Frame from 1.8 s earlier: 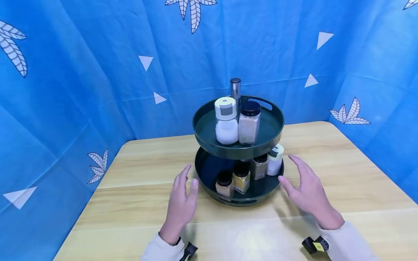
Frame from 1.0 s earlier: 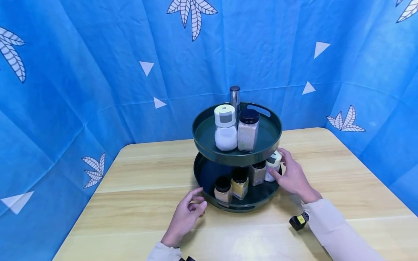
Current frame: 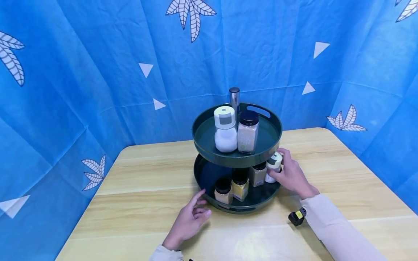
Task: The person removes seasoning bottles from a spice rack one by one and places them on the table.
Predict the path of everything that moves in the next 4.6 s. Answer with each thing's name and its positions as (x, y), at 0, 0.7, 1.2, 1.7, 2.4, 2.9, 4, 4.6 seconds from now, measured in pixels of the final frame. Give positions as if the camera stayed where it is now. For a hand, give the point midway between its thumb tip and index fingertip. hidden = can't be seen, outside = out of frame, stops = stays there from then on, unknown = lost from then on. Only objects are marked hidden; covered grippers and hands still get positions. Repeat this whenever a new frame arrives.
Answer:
white seasoning shaker with cream cap: (274, 167) (273, 167) (273, 166) (274, 164) (274, 163) (275, 161) (277, 157) (279, 155)
right hand: (270, 161) (270, 158) (270, 158) (271, 155) (272, 154) (272, 152) (274, 148) (278, 147)

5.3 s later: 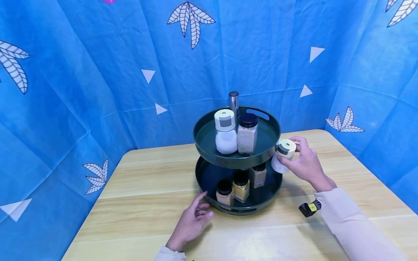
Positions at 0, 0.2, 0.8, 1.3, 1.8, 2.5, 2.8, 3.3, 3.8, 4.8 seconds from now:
white seasoning shaker with cream cap: (283, 156) (284, 157) (289, 157) (292, 158) (294, 158) (296, 161) (295, 163) (296, 166) (295, 169) (295, 171)
right hand: (283, 149) (284, 149) (289, 149) (292, 150) (295, 150) (297, 154) (298, 155) (297, 159) (296, 161) (296, 164)

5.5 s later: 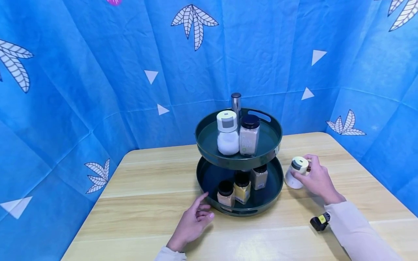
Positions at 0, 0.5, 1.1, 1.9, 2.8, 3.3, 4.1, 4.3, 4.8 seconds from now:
right hand: (297, 166) (297, 165) (296, 159) (268, 163) (256, 167) stops

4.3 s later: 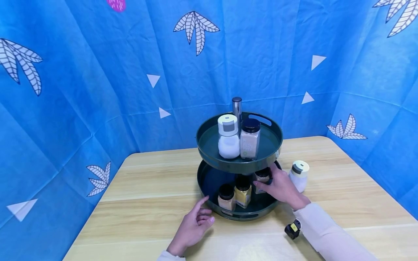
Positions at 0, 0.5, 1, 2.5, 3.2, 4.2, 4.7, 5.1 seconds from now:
black-lidded jar of gray-brown spice: (262, 181) (263, 180) (264, 178) (267, 176) (268, 176) (270, 174) (274, 173) (276, 172)
right hand: (256, 173) (257, 172) (258, 170) (261, 169) (264, 169) (267, 168) (270, 167) (272, 166)

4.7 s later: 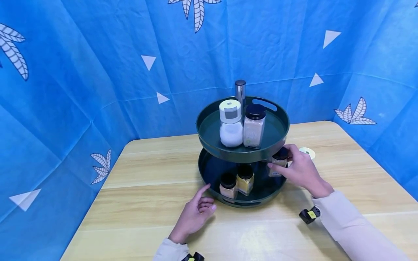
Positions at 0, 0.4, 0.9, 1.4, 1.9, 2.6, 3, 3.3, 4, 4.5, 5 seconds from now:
black-lidded jar of gray-brown spice: (278, 163) (280, 161) (282, 160) (286, 160) (291, 161) (296, 164) (299, 165) (302, 165) (302, 171) (302, 174) (301, 176)
right hand: (274, 157) (276, 156) (279, 155) (283, 156) (289, 157) (294, 160) (298, 161) (302, 163) (302, 167) (301, 171) (299, 173)

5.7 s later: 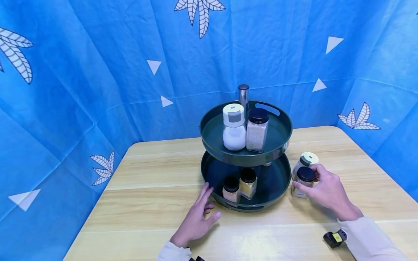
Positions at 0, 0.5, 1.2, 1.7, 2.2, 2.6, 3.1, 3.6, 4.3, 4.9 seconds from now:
left hand: (214, 200) (215, 200) (222, 209) (261, 214) (255, 220) (217, 203) (221, 203) (218, 198) (220, 203) (221, 205)
right hand: (300, 178) (300, 178) (306, 172) (303, 168) (302, 170) (307, 169) (306, 170) (299, 173) (279, 176) (260, 179)

